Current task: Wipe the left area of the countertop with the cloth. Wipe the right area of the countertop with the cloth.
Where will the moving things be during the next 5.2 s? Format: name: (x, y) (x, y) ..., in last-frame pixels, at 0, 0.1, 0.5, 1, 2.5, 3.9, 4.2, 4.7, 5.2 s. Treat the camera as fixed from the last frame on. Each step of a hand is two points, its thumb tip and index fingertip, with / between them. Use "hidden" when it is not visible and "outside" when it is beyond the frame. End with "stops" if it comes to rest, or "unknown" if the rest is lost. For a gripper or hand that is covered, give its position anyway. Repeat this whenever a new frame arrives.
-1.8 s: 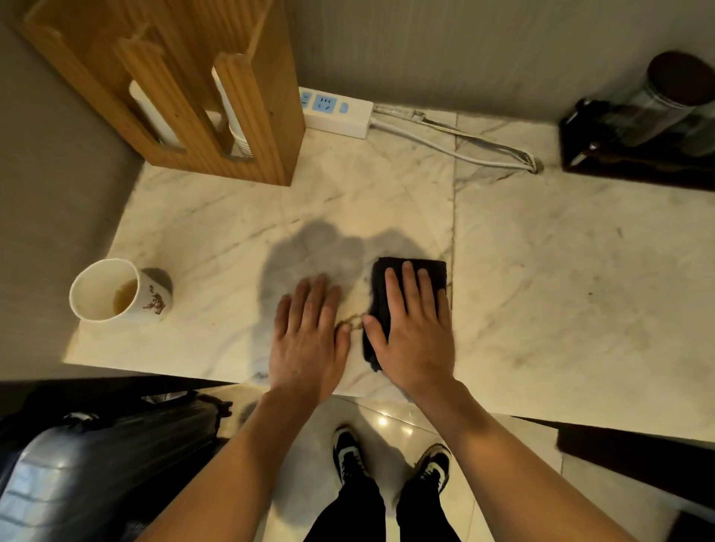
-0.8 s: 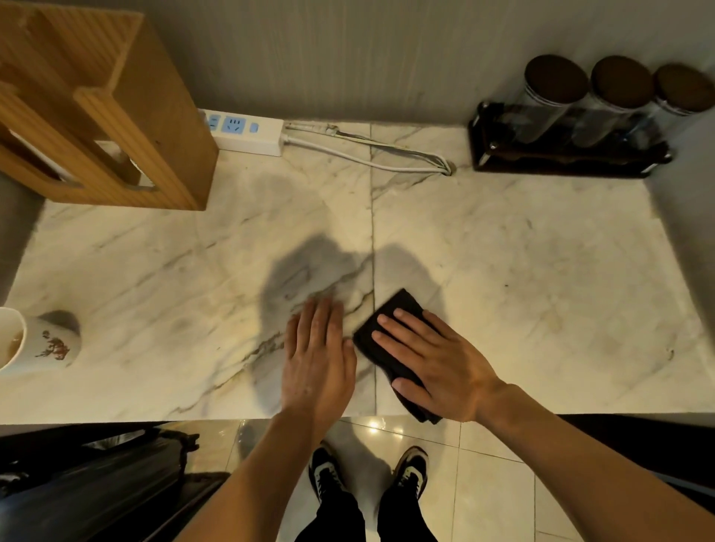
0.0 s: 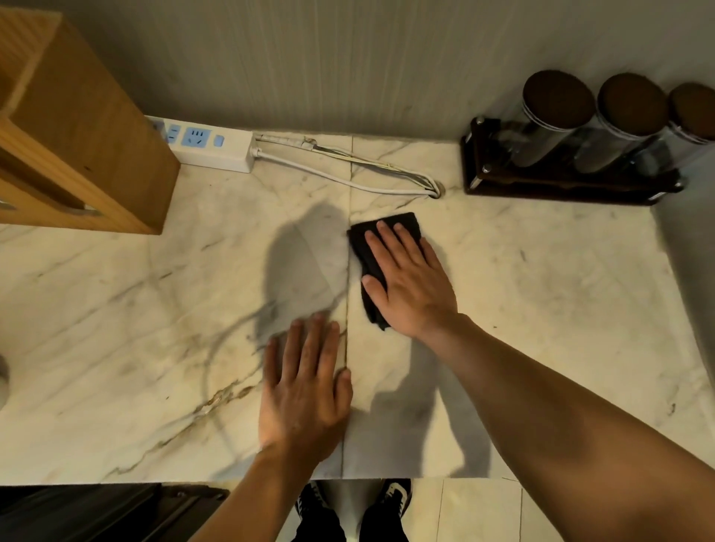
dark folded cloth: (390, 266) (394, 253) (407, 238) (424, 268) (453, 412) (488, 237) (498, 247) (516, 311) (524, 385)
left hand: (342, 368)/(328, 325) (342, 369)/(328, 326) (341, 370)/(329, 327) (341, 367)/(327, 323) (343, 366)/(330, 322) (405, 370)/(391, 329) stops
right hand: (369, 270)/(375, 227) (372, 252)/(383, 213) (381, 235)/(403, 200) (397, 260)/(433, 231) (431, 431)/(434, 373) (462, 233)/(480, 198) (474, 237)/(503, 210) (489, 299)/(523, 269) (494, 373)/(530, 339)

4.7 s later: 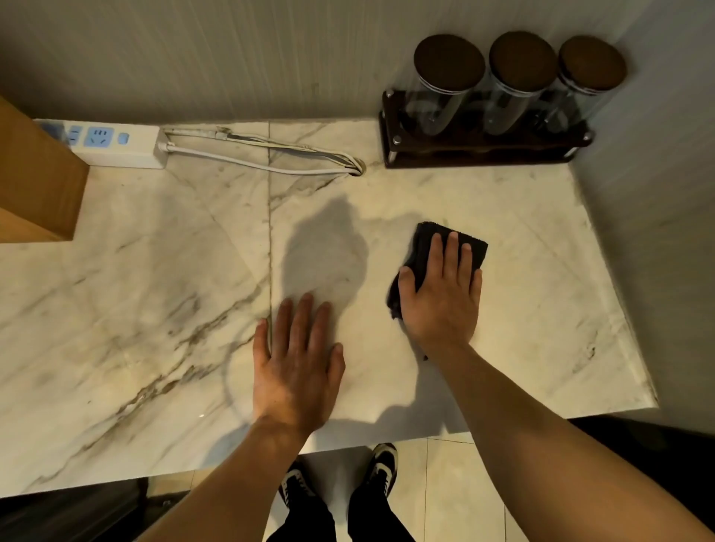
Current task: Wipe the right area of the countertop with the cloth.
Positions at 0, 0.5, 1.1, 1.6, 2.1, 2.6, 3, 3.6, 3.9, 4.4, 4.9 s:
dark folded cloth: (438, 277) (447, 346) (469, 376) (471, 313) (463, 227) (483, 213) (500, 257) (513, 348) (533, 378) (547, 342) (527, 232)
left hand: (334, 346)/(318, 309) (335, 344)/(319, 306) (376, 351)/(360, 311) (392, 347)/(374, 311) (393, 346)/(378, 309) (393, 347)/(378, 309) (393, 348)/(377, 312) (397, 347)/(379, 306) (397, 347)/(379, 310) (446, 350)/(425, 311) (445, 345)/(425, 308)
right hand: (410, 268)/(442, 235) (418, 338)/(451, 302) (450, 392)/(452, 338) (460, 334)/(452, 285) (441, 231)/(449, 191) (458, 206)/(486, 178) (475, 248)/(510, 222) (482, 340)/(514, 303) (508, 384)/(520, 334) (527, 358)/(522, 307) (508, 236)/(511, 195)

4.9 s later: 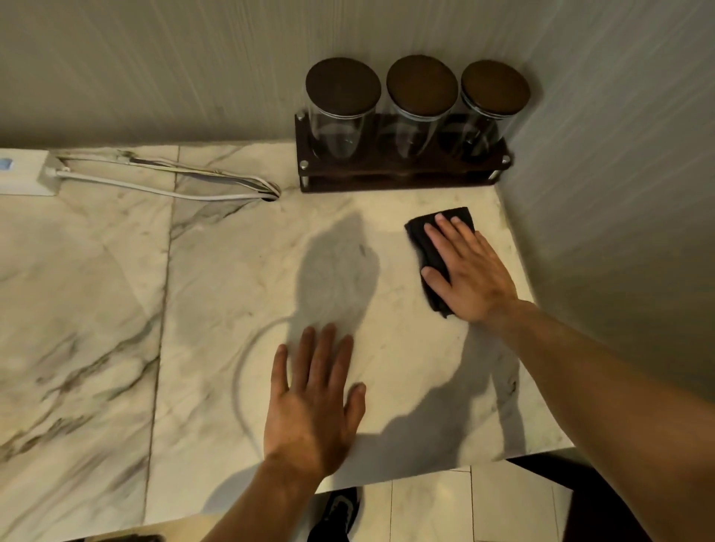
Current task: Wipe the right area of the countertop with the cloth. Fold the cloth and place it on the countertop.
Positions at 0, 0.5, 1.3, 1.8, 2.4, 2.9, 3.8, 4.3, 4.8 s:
dark folded cloth: (447, 258) (466, 231) (488, 304) (511, 379) (536, 466) outside outside (66, 439) (69, 430)
left hand: (355, 384)/(339, 342) (355, 384)/(342, 342) (357, 383)/(341, 343) (358, 384)/(340, 339) (338, 438)/(324, 379) outside/(291, 483) (0, 534)/(24, 507) outside/(5, 496) (10, 492)/outside
right hand: (427, 263)/(432, 220) (431, 224)/(465, 194) (463, 294)/(500, 265) (491, 368)/(527, 337) (527, 464)/(556, 434) outside outside/(167, 518) (116, 388)/(107, 358) (120, 354)/(129, 330)

